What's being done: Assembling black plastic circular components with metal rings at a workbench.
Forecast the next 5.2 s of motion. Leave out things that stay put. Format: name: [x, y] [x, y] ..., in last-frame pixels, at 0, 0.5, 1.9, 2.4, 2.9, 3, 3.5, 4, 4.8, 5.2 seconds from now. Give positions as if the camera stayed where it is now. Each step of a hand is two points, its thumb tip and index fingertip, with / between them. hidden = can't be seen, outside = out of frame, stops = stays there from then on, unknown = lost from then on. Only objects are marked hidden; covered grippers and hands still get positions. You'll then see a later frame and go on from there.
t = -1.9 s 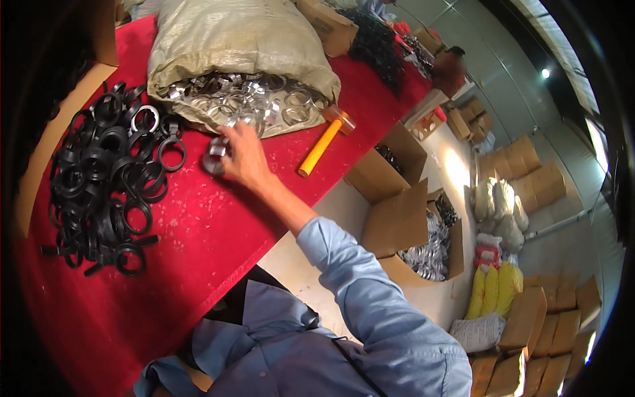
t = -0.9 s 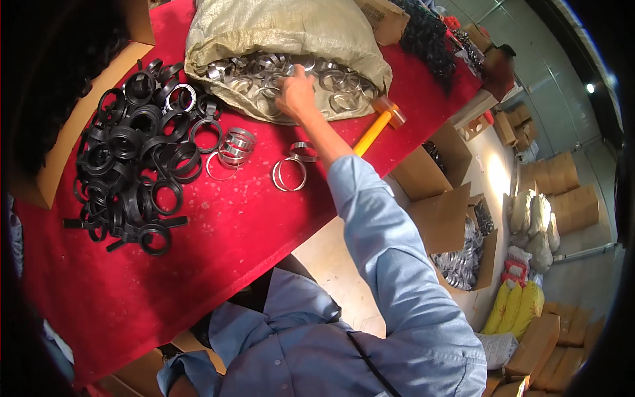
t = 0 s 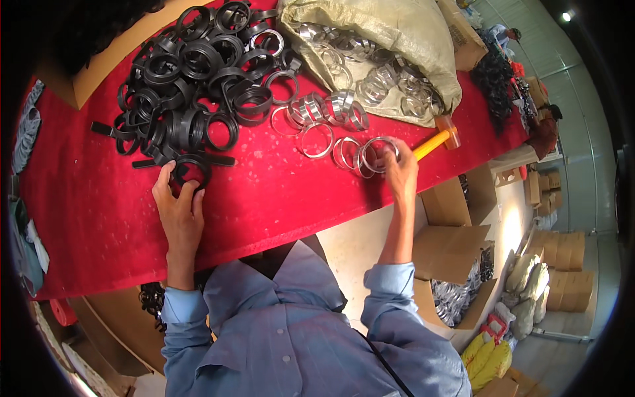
black plastic ring with handle: [189, 174] [192, 180] [194, 176] [194, 176] [148, 191] [163, 198] [236, 245] [241, 270] [176, 204] [182, 204]
shiny metal ring: [379, 155] [313, 153] [235, 202] [260, 195] [253, 203] stops
shiny metal ring: [316, 140] [316, 140] [316, 140] [316, 140] [316, 140] [316, 140] [316, 140] [316, 140] [319, 181] [314, 179]
shiny metal ring: hidden hidden [284, 140] [284, 140] [284, 140] [284, 140] [284, 140] [284, 140] [313, 146] [280, 129]
left hand: [197, 193]/[193, 182] [207, 198]/[196, 181] [224, 219]/[229, 220] [196, 200]/[186, 182] [166, 207]/[157, 203] [181, 216]/[164, 215] [272, 271]/[220, 231] [230, 304]/[228, 250] [157, 222]/[188, 222] [172, 226]/[196, 219]
right hand: [385, 150]/[382, 140] [320, 143]/[309, 129] [257, 211]/[252, 188] [279, 207]/[277, 188] [279, 211]/[278, 190] [282, 210]/[280, 189] [235, 273]/[223, 213] [241, 291]/[211, 253] [308, 195]/[331, 150] [265, 208]/[276, 171]

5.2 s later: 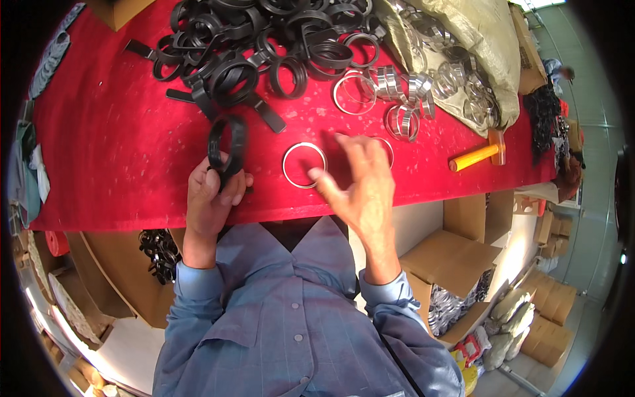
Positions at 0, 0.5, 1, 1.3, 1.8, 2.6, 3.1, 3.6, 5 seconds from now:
black plastic ring with handle: [227, 147] [235, 148] [237, 148] [237, 150] [249, 158] [299, 192] [301, 204] [304, 206] [307, 199]
shiny metal ring: [304, 165] [321, 140] [315, 175] [312, 178] [326, 199] [311, 213] [310, 207] [315, 207] [309, 198]
left hand: [207, 171]/[235, 168] [221, 177]/[242, 169] [223, 178]/[243, 168] [220, 176]/[243, 167] [242, 192]/[250, 175] [311, 225]/[304, 205] [314, 233]/[303, 212] [319, 233]/[302, 216] [278, 203]/[293, 219]
right hand: [318, 173]/[342, 135] [304, 159]/[334, 117] [301, 206]/[323, 160] [312, 206]/[327, 138] [319, 213]/[377, 182] [283, 231]/[335, 183] [278, 236]/[332, 179] [283, 252]/[336, 172] [365, 170]/[321, 164]

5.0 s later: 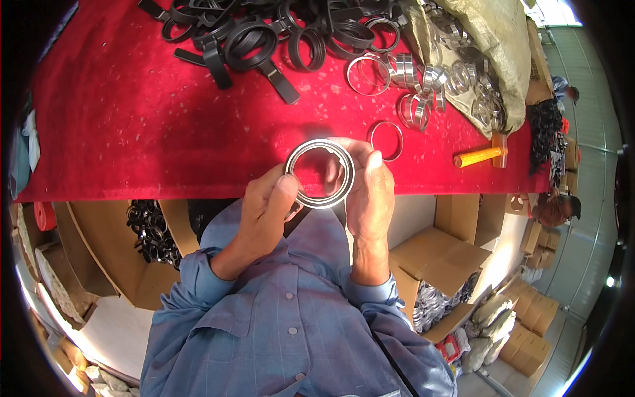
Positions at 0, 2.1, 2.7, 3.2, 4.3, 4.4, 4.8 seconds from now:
black plastic ring with handle: [319, 174] [323, 181] [338, 224] [302, 188] [83, 80] stops
shiny metal ring: [319, 174] [323, 182] [342, 232] [299, 185] [83, 78] stops
black plastic ring with handle: hidden hidden hidden hidden [201, 37] [199, 43] [192, 90]
left hand: [286, 176]/[298, 196] [302, 183]/[296, 202] [330, 250]/[299, 228] [300, 221]/[275, 203] [202, 54]/[189, 56] [187, 67]/[179, 61] [177, 127]/[173, 120]
right hand: [382, 150]/[334, 140] [322, 216]/[325, 211] [377, 232]/[340, 198] [341, 186]/[327, 151] [362, 154]/[425, 136] [362, 154]/[427, 136] [360, 164]/[433, 134]

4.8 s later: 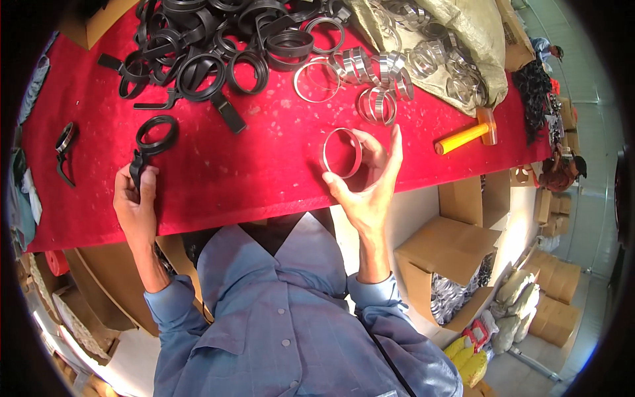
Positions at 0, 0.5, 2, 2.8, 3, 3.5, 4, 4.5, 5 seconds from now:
black plastic ring with handle: [157, 134] [161, 139] [253, 242] [239, 208] [247, 215] [253, 222] [252, 224] [256, 218] [275, 251]
shiny metal ring: [342, 153] [300, 172] [244, 250] [240, 208] [247, 216] [251, 223] [250, 226] [257, 222] [276, 260]
left hand: [150, 170]/[147, 164] [156, 164]/[158, 157] [229, 212]/[246, 239] [240, 215]/[244, 227] [243, 223]/[256, 231] [242, 226]/[260, 236] [248, 235]/[264, 224] [275, 251]/[257, 227] [283, 263]/[267, 241]
right hand: [323, 174]/[399, 127] [308, 189]/[353, 143] [277, 273]/[275, 155] [250, 257]/[281, 147] [256, 258]/[279, 152] [259, 260]/[269, 169] [259, 264]/[260, 176] [268, 258]/[279, 172] [295, 278]/[284, 207]

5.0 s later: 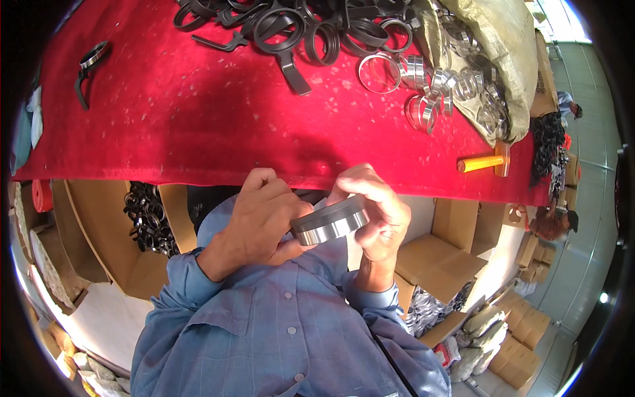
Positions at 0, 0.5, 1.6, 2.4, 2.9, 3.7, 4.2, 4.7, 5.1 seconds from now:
black plastic ring with handle: [329, 218] [319, 206] [111, 60] [98, 49] [105, 45] stops
shiny metal ring: [332, 227] [319, 209] [109, 59] [98, 46] [105, 43] stops
black plastic ring with handle: [190, 18] [190, 18] [190, 18] [190, 18] [189, 16] [220, 103] [249, 103] [299, 124] [325, 147]
shiny metal ring: [379, 72] [379, 72] [379, 72] [377, 96] [360, 111] [360, 128] [359, 131] [367, 152] [347, 155]
left hand: [315, 237]/[307, 210] [311, 238]/[301, 214] [109, 72]/[108, 86] [84, 64]/[72, 77] [182, 36]/[183, 21] [193, 81]/[220, 89] [242, 107]/[244, 101] [272, 121]/[284, 135] [307, 177]/[322, 160]
right hand: [347, 249]/[343, 177] [351, 200]/[325, 177] [380, 109]/[394, 90] [379, 111]/[388, 94] [375, 106]/[387, 99] [381, 153]/[374, 140] [340, 147]/[388, 113] [344, 169]/[422, 161] [328, 186]/[416, 119]

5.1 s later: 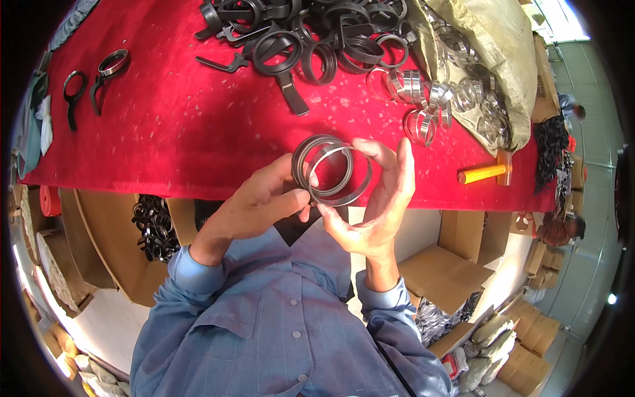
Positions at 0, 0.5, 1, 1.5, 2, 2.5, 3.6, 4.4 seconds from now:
black plastic ring with handle: [322, 166] [326, 179] [326, 183] [324, 197] [328, 241] [327, 229] [316, 192] [325, 191]
shiny metal ring: [339, 175] [330, 181] [328, 184] [323, 195] [331, 250] [328, 236] [319, 195] [328, 193]
left hand: [306, 194]/[320, 178] [307, 211]/[321, 195] [313, 213]/[322, 198] [317, 224]/[306, 207] [319, 276]/[311, 237] [318, 260]/[306, 228] [317, 226]/[297, 206] [327, 224]/[303, 206]
right hand: [326, 203]/[407, 136] [321, 211]/[380, 131] [326, 216]/[341, 153] [321, 234]/[343, 170] [359, 256]/[350, 203] [350, 236]/[337, 200] [341, 201]/[353, 166] [347, 184]/[353, 171]

